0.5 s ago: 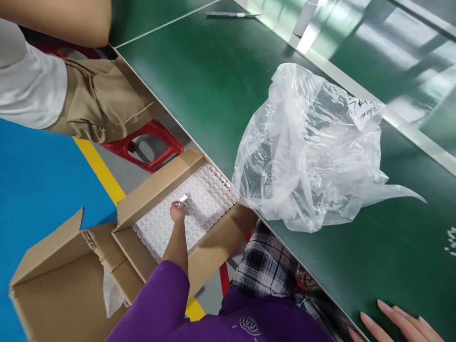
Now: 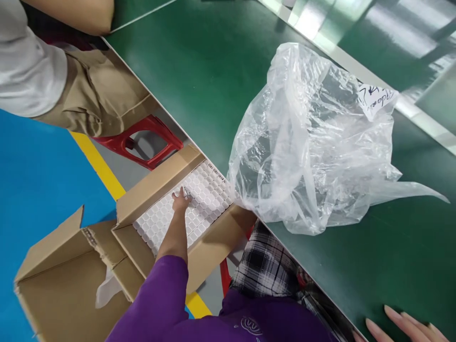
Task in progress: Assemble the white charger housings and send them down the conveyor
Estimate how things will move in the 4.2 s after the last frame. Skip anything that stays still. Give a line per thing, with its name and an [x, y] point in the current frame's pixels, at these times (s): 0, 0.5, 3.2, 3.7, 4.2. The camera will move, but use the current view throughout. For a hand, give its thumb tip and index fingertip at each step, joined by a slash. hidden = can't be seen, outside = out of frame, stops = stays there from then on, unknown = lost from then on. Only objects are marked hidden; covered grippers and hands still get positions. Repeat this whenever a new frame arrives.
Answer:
pair of white charger housings: [185, 194] [200, 204] hidden hidden hidden
left hand: [191, 195]/[185, 192] [204, 198]/[198, 192] unknown

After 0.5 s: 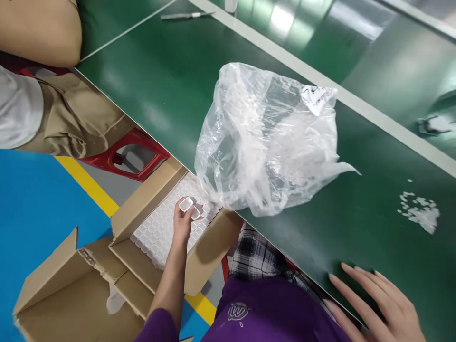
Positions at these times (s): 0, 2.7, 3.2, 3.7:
row of four white charger housings: hidden hidden [192, 197] outside

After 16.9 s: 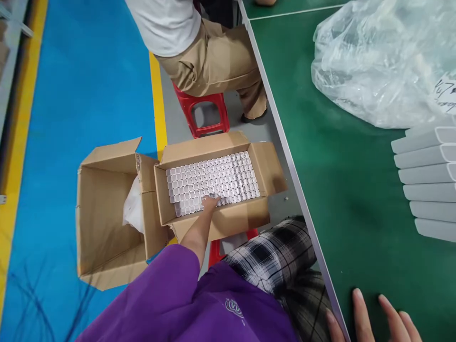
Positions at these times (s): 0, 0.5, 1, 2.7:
row of white charger housings: [210, 200] [216, 198] [216, 182] hidden
left hand: [216, 197]/[211, 196] [226, 191]/[221, 191] [222, 179]/[214, 174] unknown

